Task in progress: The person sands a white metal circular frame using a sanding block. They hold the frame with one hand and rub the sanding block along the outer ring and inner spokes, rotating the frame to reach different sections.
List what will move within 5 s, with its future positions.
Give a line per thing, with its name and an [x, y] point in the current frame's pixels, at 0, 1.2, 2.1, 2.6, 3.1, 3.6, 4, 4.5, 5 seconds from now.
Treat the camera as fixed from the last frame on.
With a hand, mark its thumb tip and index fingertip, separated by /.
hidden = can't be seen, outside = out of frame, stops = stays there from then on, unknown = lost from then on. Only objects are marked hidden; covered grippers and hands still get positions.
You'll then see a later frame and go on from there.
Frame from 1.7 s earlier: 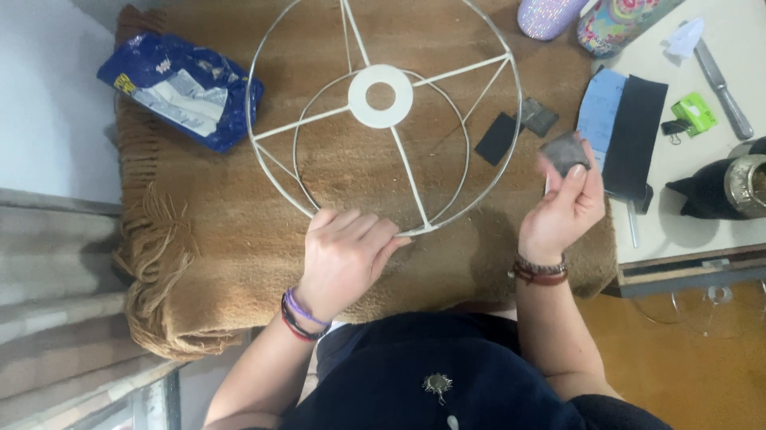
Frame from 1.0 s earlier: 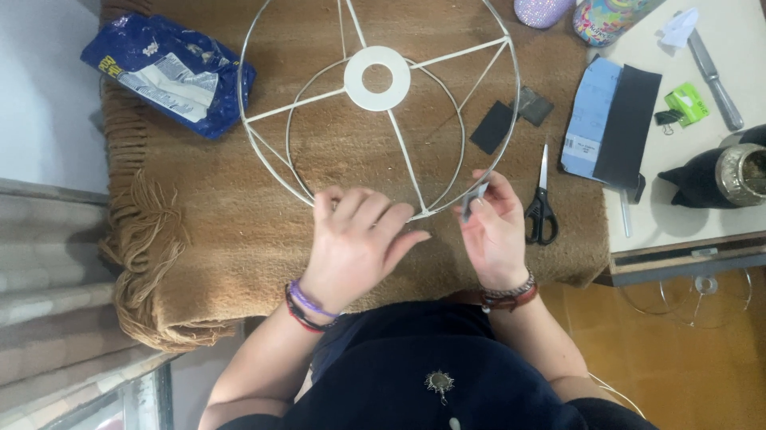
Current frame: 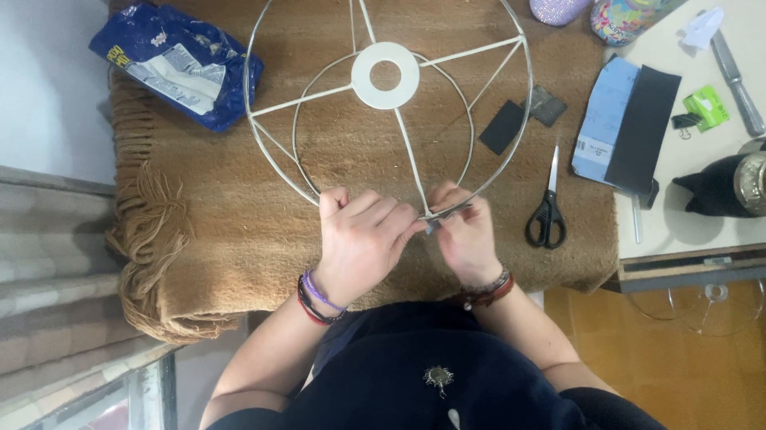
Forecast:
white metal lampshade frame: [385, 76] [382, 78] [382, 76] [404, 71] [392, 62] [383, 69] stops
small gray and blue sandpaper piece: [444, 216] [469, 190] [459, 197] [538, 175] [538, 203] [539, 181] [456, 186] hidden hidden
left hand: [422, 221]/[408, 224] [423, 221]/[408, 225] [408, 231]/[396, 225] [452, 227]/[458, 204] [428, 200]/[431, 194] [426, 213]/[424, 192] [419, 209]/[417, 201] stops
right hand: [446, 201]/[441, 212] [462, 191]/[456, 192] [454, 200]/[442, 235] [530, 175]/[500, 203] [525, 220]/[544, 168] [538, 188]/[555, 163] [483, 204]/[453, 189] [485, 203]/[461, 182] [484, 186]/[468, 172]

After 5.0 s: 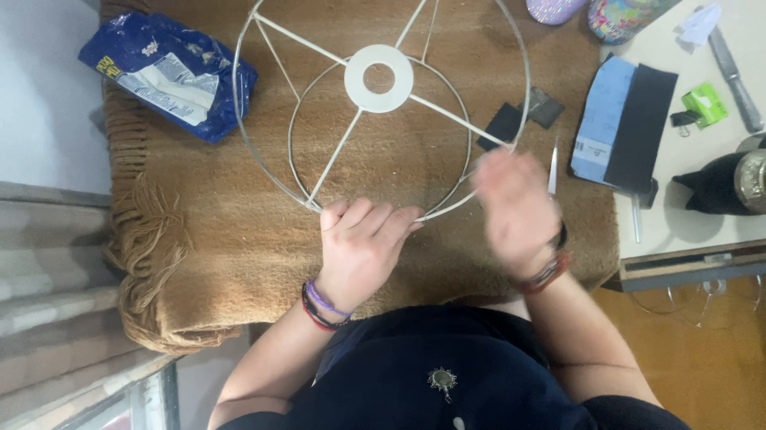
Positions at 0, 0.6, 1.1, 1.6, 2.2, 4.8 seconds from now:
white metal lampshade frame: [378, 79] [378, 80] [378, 84] [378, 85] [374, 84] [394, 82]
small gray and blue sandpaper piece: hidden [437, 210] hidden hidden [516, 194] [454, 215]
left hand: [419, 219]/[416, 215] [415, 224]/[413, 218] [415, 224]/[412, 220] [403, 242]/[389, 224] [400, 241]/[373, 228] [423, 225]/[413, 223]
right hand: [484, 197]/[468, 182] [509, 187]/[480, 176] [488, 207]/[463, 192] [588, 141]/[568, 124] [522, 196]/[517, 191] [506, 205]/[503, 185]

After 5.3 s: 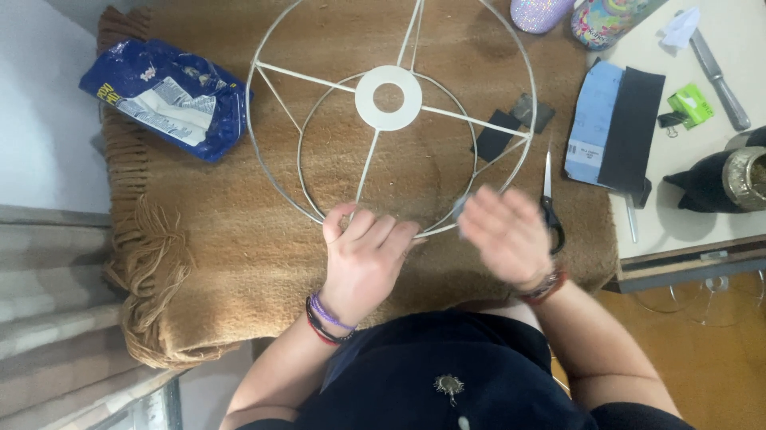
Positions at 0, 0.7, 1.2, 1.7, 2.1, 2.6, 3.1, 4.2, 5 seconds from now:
small gray and blue sandpaper piece: [463, 211] [524, 177] [518, 186] [511, 195] [525, 173] [515, 205] [486, 215] [476, 217] [488, 200]
left hand: [424, 233]/[412, 232] [431, 245]/[417, 232] [428, 241]/[406, 241] stops
right hand: [517, 203]/[505, 202] [526, 186]/[528, 169] [504, 197]/[493, 190] [505, 192]/[497, 198] [540, 174]/[523, 171] [554, 218]/[517, 211] [480, 220]/[494, 202] [467, 217]/[461, 253] [478, 194]/[467, 233]

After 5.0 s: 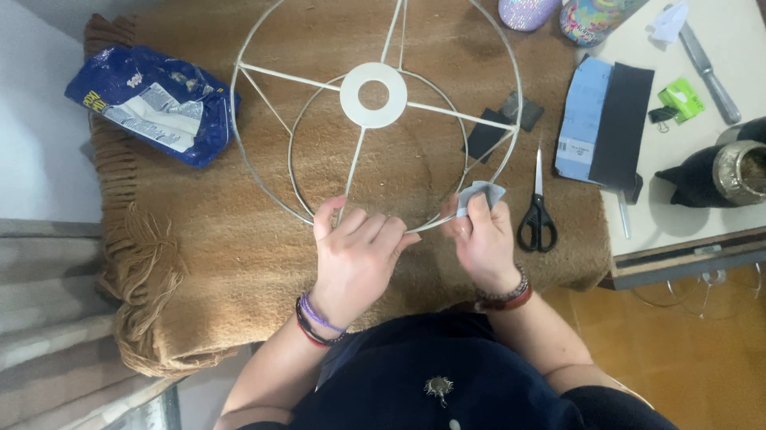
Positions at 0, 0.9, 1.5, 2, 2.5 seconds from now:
white metal lampshade frame: [373, 96] [374, 97] [373, 96] [373, 95] [351, 98]
small gray and blue sandpaper piece: [479, 197] [479, 196] [495, 177] [472, 189] [491, 194]
left hand: [422, 233]/[395, 240] [422, 234]/[395, 240] [422, 234]/[396, 240] [420, 231]/[395, 237] [371, 251]/[365, 225]
right hand: [469, 191]/[459, 231] [465, 189]/[460, 241] [488, 166]/[484, 207] [467, 179]/[473, 228] [493, 197]/[474, 237]

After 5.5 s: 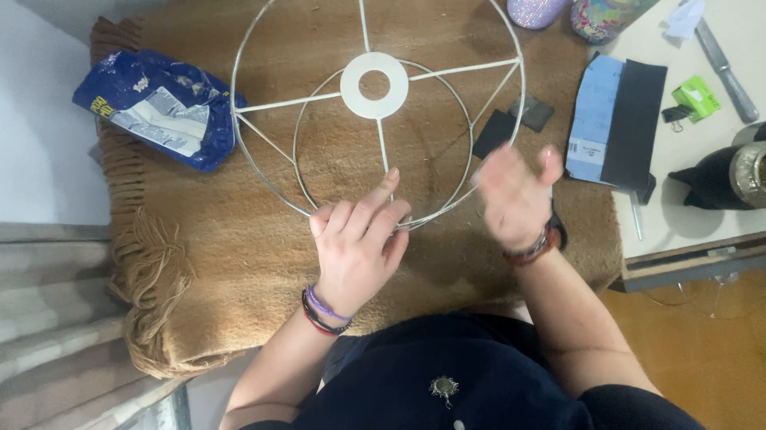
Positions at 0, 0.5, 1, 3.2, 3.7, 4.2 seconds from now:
left hand: [402, 214]/[404, 205] [407, 217]/[405, 204] [412, 221]/[404, 201] [418, 229]/[412, 228] stops
right hand: [525, 174]/[492, 162] [507, 175]/[485, 158] [475, 203]/[456, 185] [538, 166]/[500, 157] [538, 165]/[519, 145] [531, 166]/[514, 156]

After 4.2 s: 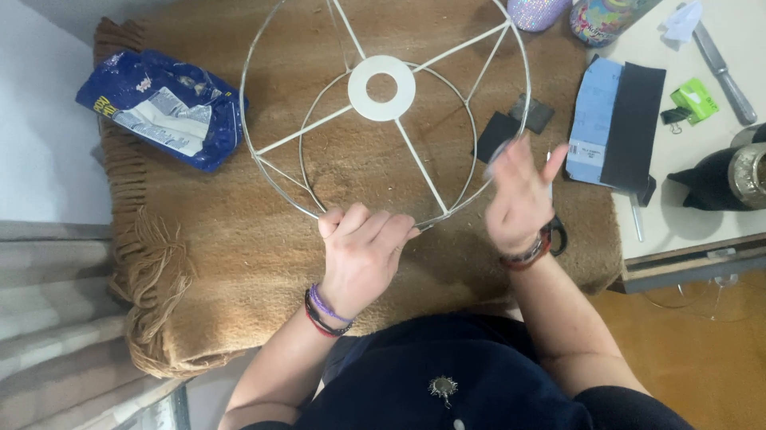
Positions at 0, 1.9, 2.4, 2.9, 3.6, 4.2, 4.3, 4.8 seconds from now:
white metal lampshade frame: [381, 88] [365, 101] [368, 101] [367, 100] [366, 99] [374, 107] [372, 108] [368, 107]
left hand: [416, 225]/[408, 229] [413, 230]/[393, 236] [412, 233]/[392, 239] [412, 232]/[391, 241] [411, 232]/[392, 236] [432, 249]/[409, 226] [399, 258]/[375, 225] [371, 232]/[356, 248]
right hand: [531, 166]/[514, 155] [544, 142]/[497, 145] [542, 136]/[495, 143] [538, 163]/[484, 158] [496, 202]/[451, 198] [501, 214]/[456, 207] [514, 210]/[465, 200] [445, 253]/[411, 233]

